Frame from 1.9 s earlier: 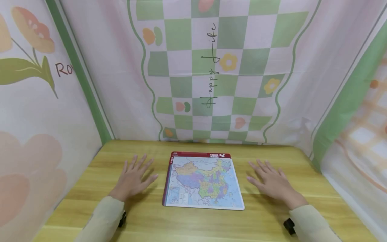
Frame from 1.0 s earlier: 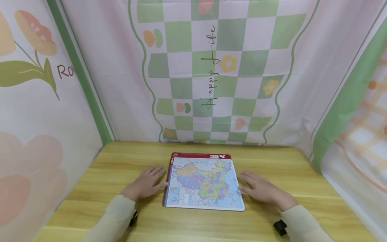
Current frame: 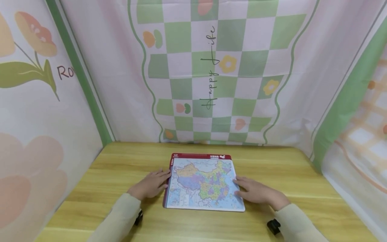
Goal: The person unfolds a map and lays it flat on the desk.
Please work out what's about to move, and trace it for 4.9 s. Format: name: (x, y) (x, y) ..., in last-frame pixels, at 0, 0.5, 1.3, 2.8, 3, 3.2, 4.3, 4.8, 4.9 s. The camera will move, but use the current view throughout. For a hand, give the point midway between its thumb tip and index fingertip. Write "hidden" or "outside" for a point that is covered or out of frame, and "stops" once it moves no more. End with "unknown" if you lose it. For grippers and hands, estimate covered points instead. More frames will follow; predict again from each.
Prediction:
left hand: (178, 180) (178, 184) (183, 193) (181, 179) (179, 174) (178, 171) (178, 173) (178, 177) (178, 178)
right hand: (242, 186) (241, 182) (238, 168) (242, 177) (246, 180) (249, 183) (250, 184) stops

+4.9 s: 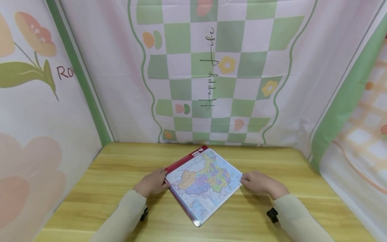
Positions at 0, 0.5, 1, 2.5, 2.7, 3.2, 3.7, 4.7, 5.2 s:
left hand: (177, 179) (176, 183) (177, 185) (176, 190) (176, 184) (179, 174) (183, 170) (182, 173) (181, 175)
right hand: (251, 184) (248, 177) (247, 172) (241, 168) (242, 172) (240, 182) (240, 188) stops

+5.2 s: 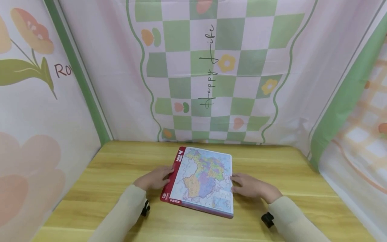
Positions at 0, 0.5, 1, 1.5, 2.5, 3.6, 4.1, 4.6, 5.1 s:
left hand: (181, 174) (181, 179) (181, 179) (179, 175) (179, 172) (177, 171) (177, 170) (175, 170) (170, 169)
right hand: (239, 183) (238, 179) (237, 178) (240, 173) (239, 174) (239, 174) (239, 171) (243, 170) (246, 169)

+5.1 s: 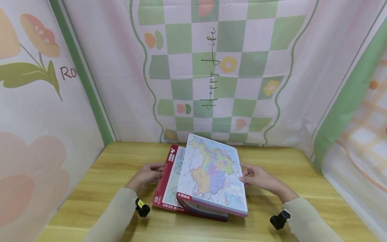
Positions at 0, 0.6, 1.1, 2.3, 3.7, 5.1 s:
left hand: (172, 170) (164, 169) (157, 168) (137, 166) (125, 168) (126, 171)
right hand: (247, 170) (255, 165) (259, 164) (273, 169) (285, 177) (296, 179)

